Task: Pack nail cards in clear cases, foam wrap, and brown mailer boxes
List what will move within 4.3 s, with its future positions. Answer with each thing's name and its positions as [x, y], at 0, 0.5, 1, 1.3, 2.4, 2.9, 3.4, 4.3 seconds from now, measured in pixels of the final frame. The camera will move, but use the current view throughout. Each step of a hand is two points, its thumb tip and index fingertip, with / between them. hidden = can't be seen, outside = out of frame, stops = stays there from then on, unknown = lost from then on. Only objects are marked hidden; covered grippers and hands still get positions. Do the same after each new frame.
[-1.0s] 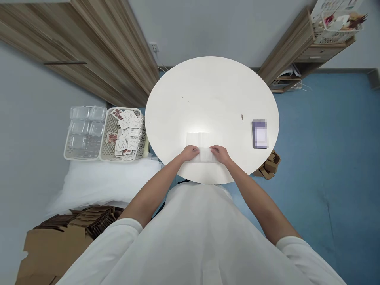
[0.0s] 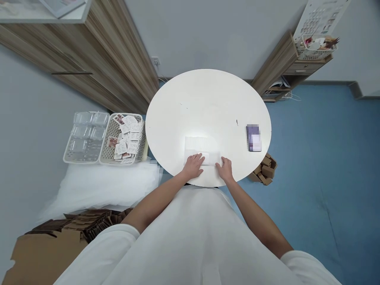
white foam-wrapped nail card case: [202, 152] [199, 152] [198, 151] [197, 149] [198, 153] [199, 152] [199, 153] [200, 165]
left hand: [203, 171]/[206, 159] [203, 181]/[208, 162] [203, 172]/[205, 156] [202, 175]/[206, 161] [192, 166]/[191, 167] [202, 168]/[203, 166] [198, 167]/[199, 156] [196, 174]/[199, 171]
right hand: [217, 163]/[221, 157] [213, 160]/[220, 154] [208, 159]/[206, 158] [208, 162]/[205, 157] [201, 165]/[201, 156] [204, 161]/[203, 157] [204, 163]/[205, 153] [204, 175]/[199, 169]

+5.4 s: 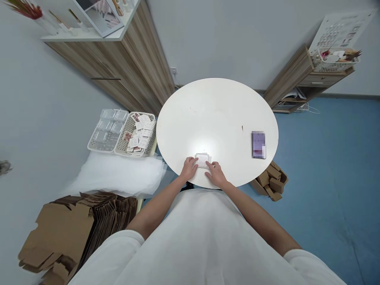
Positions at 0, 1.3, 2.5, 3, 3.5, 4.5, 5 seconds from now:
white foam-wrapped nail card case: [202, 161] [166, 134] stops
brown cardboard mailer box: [58, 234] [58, 234] [58, 234] [58, 234] [58, 234] [51, 240] [47, 243]
left hand: [196, 166]/[198, 159] [165, 142]/[163, 136] [165, 150]/[163, 144] [154, 182]/[153, 175] [85, 240]/[84, 230] [70, 262]/[73, 251] [64, 274]/[80, 260]
right hand: [206, 173]/[206, 163] [169, 143]/[171, 136] [178, 150]/[182, 141] [172, 168]/[172, 161] [114, 207]/[110, 196] [67, 212]/[73, 210] [36, 236]/[54, 223]

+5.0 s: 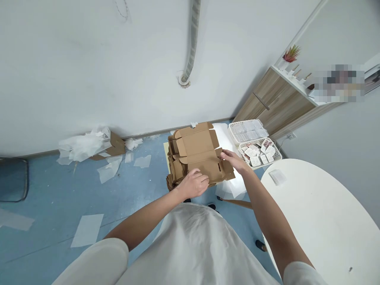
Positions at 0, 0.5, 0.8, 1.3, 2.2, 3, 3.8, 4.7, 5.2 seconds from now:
brown cardboard mailer box: [204, 154] [220, 162] [249, 175] [311, 230] [300, 236] [301, 232] [301, 232] [293, 229] [289, 227]
left hand: [208, 184]/[209, 185] [203, 165]/[192, 148] [227, 180]/[221, 161] [275, 211]/[271, 207] [282, 208]/[278, 207] [289, 222]/[292, 212] [288, 234]/[305, 228] [266, 215]/[272, 200] [275, 213]/[273, 207]
right hand: [222, 154]/[218, 153] [236, 158]/[232, 160] [273, 179]/[266, 177] [347, 251]/[334, 244] [325, 260]/[324, 258] [326, 258]/[328, 256] [323, 253]/[315, 249] [285, 253]/[306, 241] [283, 251]/[302, 239]

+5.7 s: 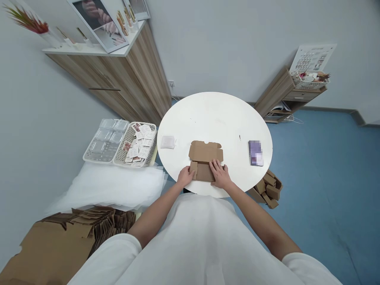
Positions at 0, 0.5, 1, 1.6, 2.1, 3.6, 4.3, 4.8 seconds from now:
brown cardboard mailer box: [205, 162] [204, 163] [205, 160] [206, 159] [210, 159] [217, 150] stops
left hand: [194, 171]/[193, 169] [191, 172]/[190, 169] [199, 183]/[195, 161] [203, 182]/[197, 160] [206, 183]/[200, 161] [205, 166]/[205, 160] [185, 165]/[186, 162] [163, 147]/[159, 141]

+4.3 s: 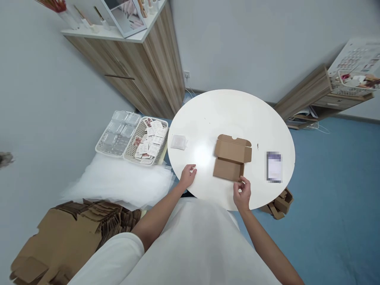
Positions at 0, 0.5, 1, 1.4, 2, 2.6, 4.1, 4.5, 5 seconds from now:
white foam-wrapped nail card case: [179, 142] [179, 142] [178, 141] [179, 142] [188, 152] [237, 171] [239, 176] stops
left hand: [195, 170]/[196, 166] [174, 146]/[170, 140] [176, 146]/[175, 140] [177, 146]/[176, 141] [185, 155]/[185, 151] [223, 171]/[220, 164] [215, 162]/[208, 154] [213, 144]/[215, 148] [205, 144]/[218, 149]
right hand: [236, 184]/[240, 177] [186, 157]/[189, 153] [178, 145]/[185, 142] [182, 146]/[186, 142] [194, 158]/[198, 154] [235, 176]/[235, 169] [244, 170]/[247, 164] [254, 150]/[240, 151] [256, 156]/[243, 154]

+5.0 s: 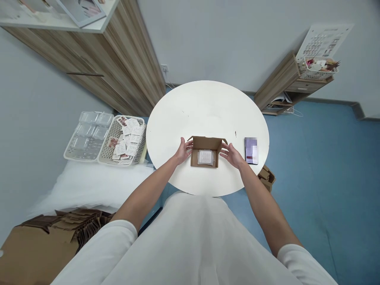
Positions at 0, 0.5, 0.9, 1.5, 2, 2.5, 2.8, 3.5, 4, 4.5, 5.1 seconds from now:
brown cardboard mailer box: [206, 150] [205, 157] [206, 159] [204, 160] stops
left hand: [181, 137]/[196, 141] [192, 148]/[196, 151] [195, 154]/[195, 153] [194, 163]/[186, 154] [195, 170]/[193, 161] [197, 176]/[193, 157] [193, 163]/[190, 153] [192, 159]/[190, 150] [193, 159]/[191, 151] [193, 159]/[192, 152] [191, 162]/[193, 154]
right hand: [231, 143]/[220, 143] [225, 150]/[219, 149] [221, 151]/[217, 152] [217, 161]/[219, 160] [210, 173]/[213, 163] [215, 170]/[216, 161] [216, 169]/[218, 157] [220, 157]/[218, 153] [218, 155]/[216, 153] stops

